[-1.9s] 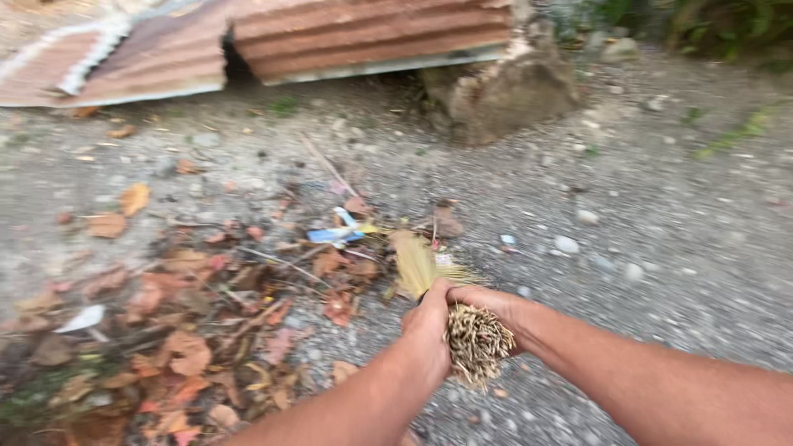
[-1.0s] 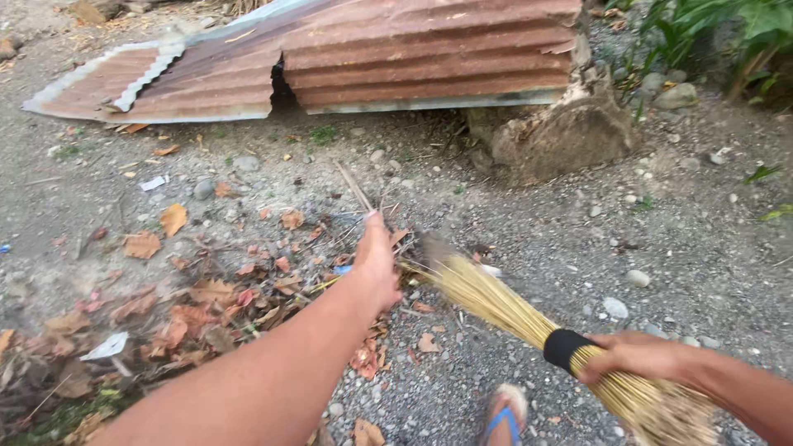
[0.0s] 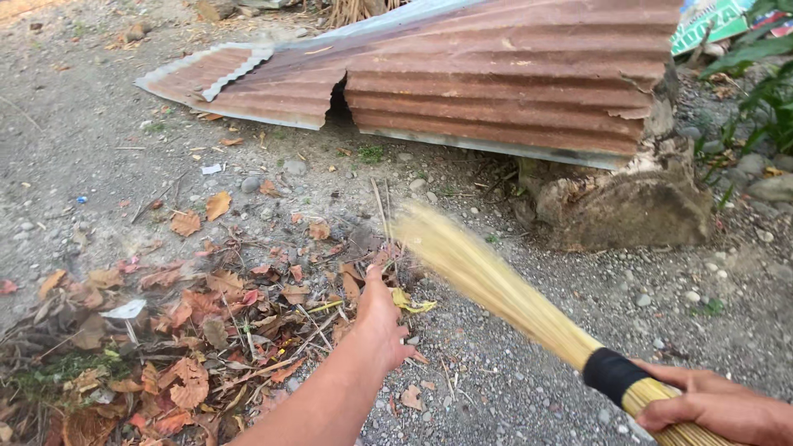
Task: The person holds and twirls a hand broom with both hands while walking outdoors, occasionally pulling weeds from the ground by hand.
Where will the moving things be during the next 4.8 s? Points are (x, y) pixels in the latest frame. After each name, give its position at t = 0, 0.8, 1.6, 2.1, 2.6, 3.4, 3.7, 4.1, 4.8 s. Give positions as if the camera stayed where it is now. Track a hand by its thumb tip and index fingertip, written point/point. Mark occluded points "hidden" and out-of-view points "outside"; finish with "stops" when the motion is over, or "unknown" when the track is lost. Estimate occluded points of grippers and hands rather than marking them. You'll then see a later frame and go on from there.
straw hand broom with black band: (570, 343) (474, 314) (494, 261) (455, 223) (445, 212) (385, 165) (399, 160) (366, 151) (315, 137)
pile of dry leaves and twigs: (186, 341) (137, 355) (169, 322) (207, 291) (210, 266) stops
left hand: (373, 269)/(381, 294) (301, 257)/(314, 285) (342, 217)/(353, 247) (346, 193)/(352, 218) (363, 168)/(367, 196) (325, 150)/(333, 178) (314, 136)/(323, 165) (295, 165)/(305, 194) (272, 200)/(283, 229)
right hand: (637, 421)/(611, 363) (506, 364)/(501, 344) (508, 280)/(518, 289) (497, 230)/(498, 249) (463, 215)/(467, 231) (394, 164)/(399, 173) (403, 161)/(409, 171) (393, 147)/(394, 156) (329, 126)/(330, 149)

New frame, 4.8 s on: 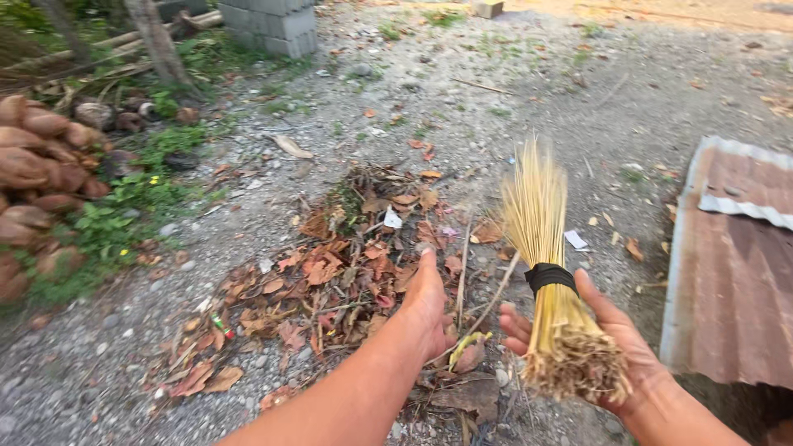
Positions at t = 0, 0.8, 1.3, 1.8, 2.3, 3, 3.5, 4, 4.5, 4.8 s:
straw hand broom with black band: (548, 273) (245, 411) (520, 284) outside (335, 389) (403, 411) outside (303, 408) outside (299, 391)
pile of dry leaves and twigs: (353, 273) (293, 339) outside outside outside (315, 311) (291, 352) (342, 300) (292, 332) (324, 298)
left hand: (426, 249)/(436, 277) (181, 351)/(237, 369) (250, 352)/(265, 374) (166, 405)/(213, 403) outside (145, 434)/outside outside outside outside outside
right hand: (577, 285)/(544, 297) (285, 369)/(263, 414) (475, 286)/(470, 296) outside (286, 417)/(277, 439) (363, 354)/(356, 365) (99, 405)/outside (312, 369)/(301, 401) outside (321, 361)/(314, 390)

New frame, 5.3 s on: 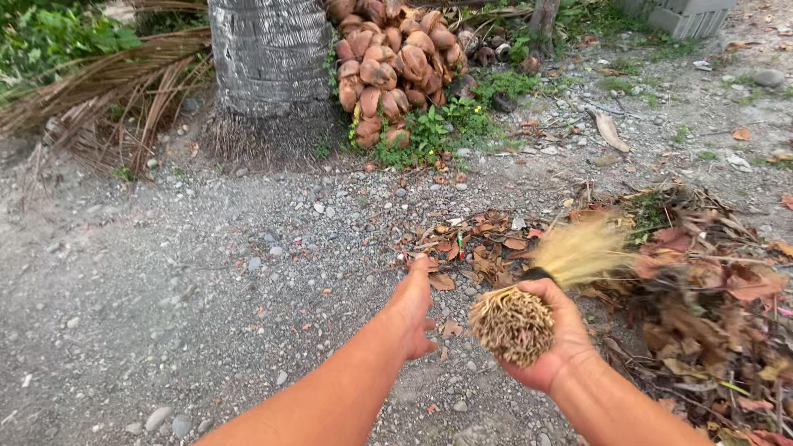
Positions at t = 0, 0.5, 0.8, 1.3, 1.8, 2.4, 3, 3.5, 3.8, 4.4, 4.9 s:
straw hand broom with black band: (543, 275) (553, 278) (502, 251) (514, 219) (406, 194) (410, 176) (437, 177) (364, 157) (486, 175) (451, 179) (485, 182)
pile of dry leaves and twigs: (682, 285) (617, 241) (597, 232) (599, 198) (541, 166) (484, 160) (494, 165) (495, 140) (520, 147) (545, 164) (550, 160)
small green and red tube: (461, 245) (461, 245) (461, 245) (449, 201) (429, 185) (429, 185) (429, 185) (429, 185) (458, 184) (513, 182) (554, 180)
left hand: (422, 257)/(420, 279) (397, 238)/(399, 264) (390, 226)/(392, 257) (402, 199)/(403, 229) (396, 187)/(398, 214) (346, 164)/(349, 190) (334, 154)/(338, 184) (352, 160)/(358, 186) (373, 161)/(371, 187) (407, 149)/(417, 179) (422, 166)/(422, 192)
right hand: (522, 280)/(505, 284) (559, 251)/(539, 262) (495, 252)/(475, 261) (512, 203)/(504, 213) (426, 239)/(419, 206) (386, 181)/(377, 191) (443, 161)/(435, 160) (377, 153)/(370, 163) (488, 164)/(480, 169) (473, 172)/(463, 179) (483, 193)/(469, 201)

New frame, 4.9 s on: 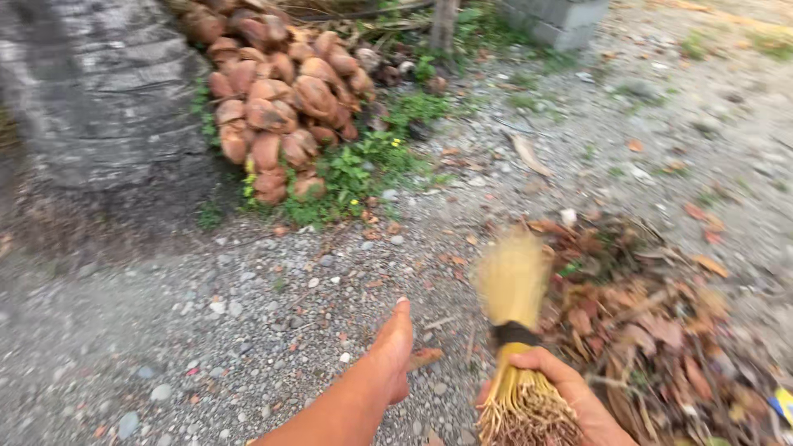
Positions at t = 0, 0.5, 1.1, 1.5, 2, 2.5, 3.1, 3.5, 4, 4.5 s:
straw hand broom with black band: (514, 332) (607, 353) (676, 386) (737, 340) (410, 336) (360, 257) (582, 221) (527, 194) (659, 203) (507, 169)
pile of dry leaves and twigs: (638, 322) (677, 332) (737, 333) (779, 349) (639, 294) (639, 294) (605, 226) (641, 202) (633, 245) (665, 292)
small green and red tube: (567, 269) (583, 274) (583, 274) (583, 274) (583, 274) (583, 274) (583, 274) (583, 274) (583, 274) hidden
left hand: (403, 304)/(404, 326) (423, 327)/(412, 357) (532, 333)/(508, 358) (525, 333)/(507, 362) (362, 286)/(356, 297) (320, 276)/(324, 296) (426, 221)/(418, 244) (478, 192)/(465, 219) (495, 161)/(484, 185) (471, 138)/(466, 164)
right hand: (517, 354)/(497, 367) (606, 359)/(596, 373) (707, 386)/(690, 399) (672, 348)/(659, 355) (441, 317)/(430, 339) (372, 266)/(358, 291) (589, 214)/(579, 225) (525, 195)/(513, 210) (667, 204)/(656, 216) (530, 173)/(512, 180)

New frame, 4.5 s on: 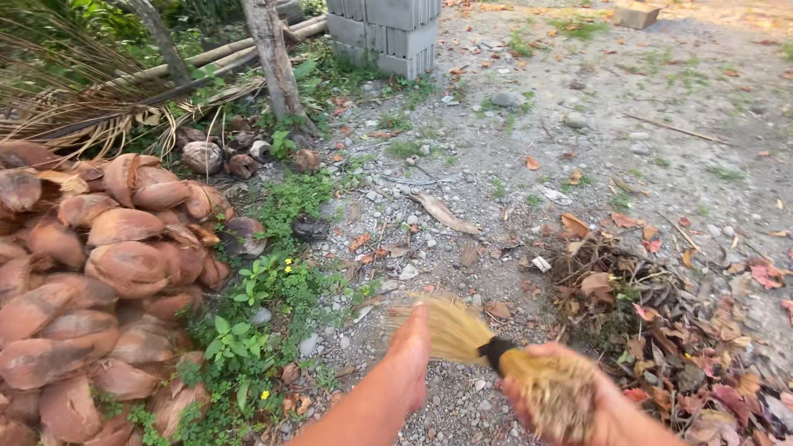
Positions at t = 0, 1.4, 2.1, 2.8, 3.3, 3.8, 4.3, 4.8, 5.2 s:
straw hand broom with black band: (493, 351) (482, 236) (397, 213) (430, 178) (479, 154) (523, 126) (493, 140) (445, 133) (458, 99)
long dried husk strip: (444, 213) (444, 213) (444, 213) (444, 213) (522, 170) (525, 170) stops
blue-grey plastic strip: (415, 182) (415, 182) (415, 182) (415, 182) (415, 182) (415, 182) (415, 182) (415, 182) (528, 125)
left hand: (420, 306)/(418, 327) (518, 216)/(529, 244) (432, 201)/(426, 225) (456, 171)/(452, 193) (489, 155)/(486, 168) (525, 119)/(528, 131) (511, 128)/(511, 145) (461, 122)/(460, 142) (455, 91)/(460, 102)
right hand: (533, 356)/(508, 370) (497, 230)/(490, 246) (443, 200)/(425, 206) (449, 179)/(434, 185) (480, 177)/(466, 182) (513, 147)/(500, 154) (499, 147)/(488, 153) (459, 136)/(448, 141) (448, 120)/(437, 124)

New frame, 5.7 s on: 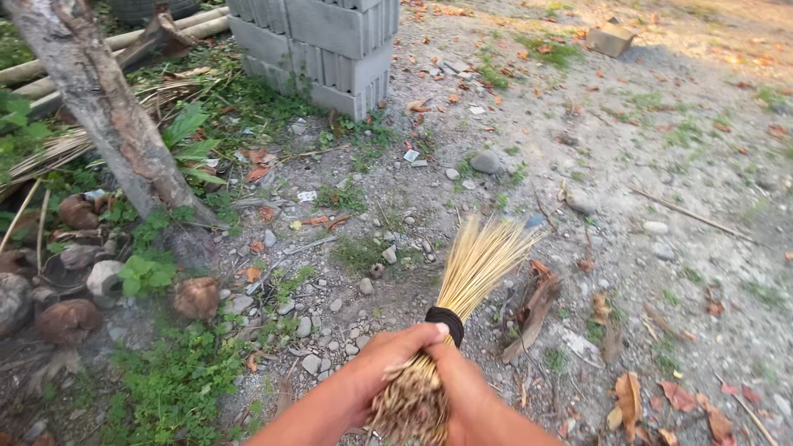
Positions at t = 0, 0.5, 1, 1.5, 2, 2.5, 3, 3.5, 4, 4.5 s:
straw hand broom with black band: (447, 320) (407, 265) (364, 214) (259, 200) (226, 170) (264, 154) (248, 138) (307, 120) (321, 110) (227, 84)
blue-grey plastic strip: (530, 223) (505, 222) (505, 222) (505, 222) (505, 222) (505, 222) (505, 222) (505, 222) (505, 222) hidden
white playing card: (306, 196) (306, 196) (306, 196) (306, 196) (306, 196) (306, 196) (306, 196) (300, 169) (291, 131) (279, 79)
left hand: (437, 331)/(447, 351) (413, 257)/(415, 278) (373, 182)/(381, 206) (277, 173)/(286, 194) (242, 152)/(253, 178) (251, 145)/(268, 162) (230, 136)/(244, 160) (294, 109)/(303, 129) (322, 88)/(331, 109) (244, 71)/(245, 96)
right hand: (423, 341)/(399, 354) (403, 276)/(380, 289) (363, 207)/(346, 228) (267, 191)/(251, 210) (250, 179)/(233, 190) (263, 184)/(245, 199) (235, 156)/(217, 172) (296, 134)/(276, 146) (329, 112)/(308, 121) (240, 84)/(222, 92)

